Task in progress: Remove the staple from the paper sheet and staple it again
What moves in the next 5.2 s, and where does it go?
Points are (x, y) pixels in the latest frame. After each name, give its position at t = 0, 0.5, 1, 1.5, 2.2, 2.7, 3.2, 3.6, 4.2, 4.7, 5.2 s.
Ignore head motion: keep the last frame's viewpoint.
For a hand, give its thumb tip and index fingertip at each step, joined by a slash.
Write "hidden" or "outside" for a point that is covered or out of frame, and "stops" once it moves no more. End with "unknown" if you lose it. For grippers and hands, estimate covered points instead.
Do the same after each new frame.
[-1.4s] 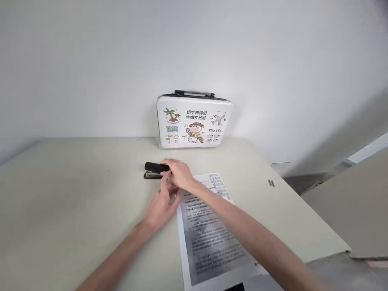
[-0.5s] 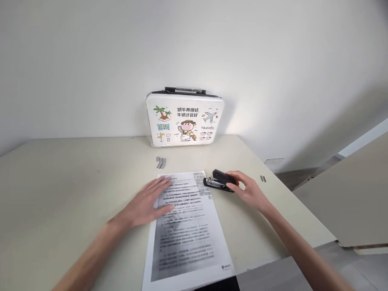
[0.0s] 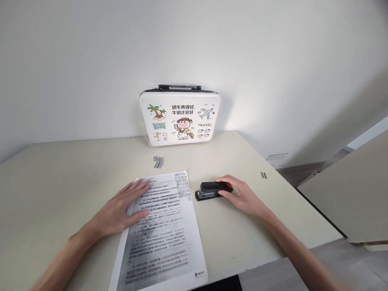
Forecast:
strip of staples: (160, 165) (160, 165) (160, 165) (160, 165) (160, 165) (160, 165) (166, 163) (181, 167) (187, 173) (187, 176) (194, 192)
left hand: (147, 212)/(151, 184) (171, 197)/(175, 190) (206, 194)/(202, 193) (185, 197)/(182, 191) (165, 168)/(168, 168) (163, 166)/(163, 162) (164, 163)/(163, 166) (182, 168)/(179, 167) (187, 172)/(190, 179) (192, 179)/(193, 179) (193, 185)/(194, 187)
right hand: (221, 191)/(217, 186) (229, 179)/(220, 179) stops

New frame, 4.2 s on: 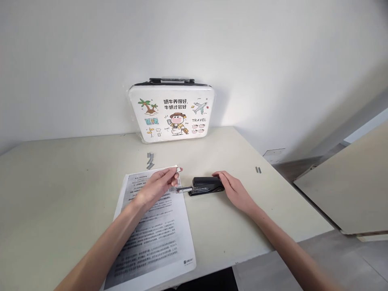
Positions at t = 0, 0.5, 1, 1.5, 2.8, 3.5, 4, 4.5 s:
strip of staples: (179, 170) (179, 171) (185, 186) stops
left hand: (177, 168)/(182, 175) (183, 175)/(185, 175) (184, 181)/(186, 183) (187, 190)/(186, 189) (183, 190)/(183, 189) stops

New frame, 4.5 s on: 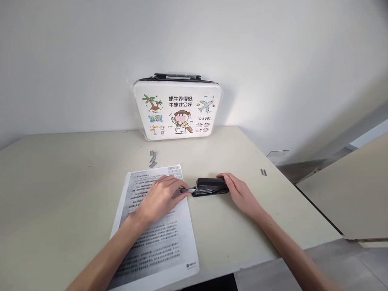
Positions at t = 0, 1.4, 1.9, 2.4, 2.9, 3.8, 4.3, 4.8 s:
black stapler: (211, 187) (211, 187) (211, 186) (212, 189) (212, 199) (210, 200) (212, 201) (207, 201)
printed paper sheets: (155, 226) (155, 226) (155, 226) (155, 226) (155, 226) (154, 233) (161, 234) (166, 236)
left hand: (188, 192)/(186, 190) (189, 191)/(189, 191) (190, 192)/(189, 191) (182, 197)/(181, 198) (199, 207)/(192, 203) (172, 180)/(167, 174) (169, 176)/(168, 172) (190, 212)/(191, 192)
right hand: (226, 176)/(216, 180) (226, 177)/(217, 181) (226, 176)/(217, 181) (217, 188)/(215, 182) (214, 201)/(214, 197) (213, 204)/(211, 195) (212, 205)/(210, 197) (205, 184)/(201, 183)

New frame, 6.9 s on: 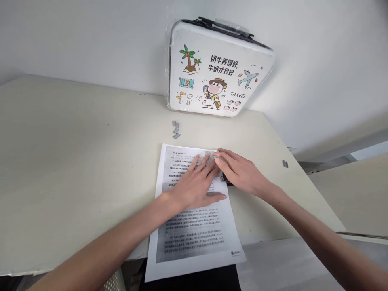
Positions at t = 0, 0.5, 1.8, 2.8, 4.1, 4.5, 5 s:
black stapler: (230, 178) (241, 175) (228, 178) (229, 178) (263, 184) (284, 195) (311, 201)
printed paper sheets: (193, 206) (193, 206) (193, 206) (193, 206) (193, 206) (198, 205) (248, 175)
left hand: (228, 198)/(226, 165) (227, 197)/(223, 165) (225, 199)/(222, 164) (226, 197)/(222, 164) (216, 193)/(218, 161) (172, 228)/(182, 191) (242, 188)/(235, 160)
right hand: (219, 160)/(212, 158) (218, 164)/(209, 154) (218, 161)/(208, 154) (220, 161)/(209, 155) (268, 185)/(262, 181) (290, 189)/(277, 187) (310, 202)/(310, 194)

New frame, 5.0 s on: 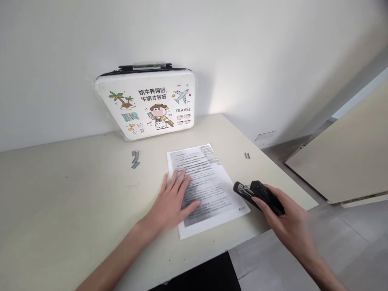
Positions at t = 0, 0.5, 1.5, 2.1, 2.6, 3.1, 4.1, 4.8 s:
black stapler: (259, 198) (258, 196) (160, 184) (163, 185) (157, 185) (158, 180) (166, 168) (134, 160)
printed paper sheets: (203, 188) (223, 163) (219, 166) stops
strip of staples: hidden hidden hidden (136, 191) (126, 185) (124, 191) hidden (112, 197)
left hand: (199, 204)/(192, 176) (217, 170)/(210, 156) (131, 178)/(137, 180) (128, 175)/(134, 178) (122, 172)/(138, 174) (130, 176)/(139, 176) (133, 184)/(139, 184) (117, 177)/(126, 176)
right hand: (257, 199)/(258, 190) (257, 198)/(259, 187) (168, 168)/(163, 173) (169, 172)/(167, 173) (165, 184)/(151, 188) (167, 180)/(151, 186) (159, 173)/(166, 167) (126, 159)/(135, 152)

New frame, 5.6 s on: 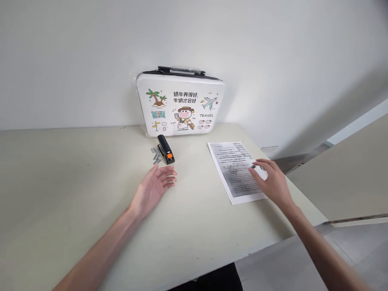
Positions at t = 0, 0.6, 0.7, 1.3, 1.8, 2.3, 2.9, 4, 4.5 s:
printed paper sheets: (238, 170) (238, 170) (238, 170) (238, 170) (238, 170) (238, 170) (238, 170) (237, 172) (226, 197)
strip of staples: (253, 167) (261, 166) stops
left hand: (160, 164)/(173, 170) (145, 158)/(145, 163) (144, 159)/(142, 166) (161, 171)/(147, 179) (164, 176)/(156, 180) (167, 177)/(168, 171) (169, 179)/(170, 172) (169, 181)/(172, 175) (168, 180)/(173, 174)
right hand: (251, 170)/(252, 165) (266, 163)/(263, 161) (250, 165)/(246, 165) (197, 182)/(199, 188) (198, 184)/(199, 189) (198, 183)/(197, 188) (198, 183)/(198, 188) (242, 172)/(238, 163) (232, 202)/(225, 185)

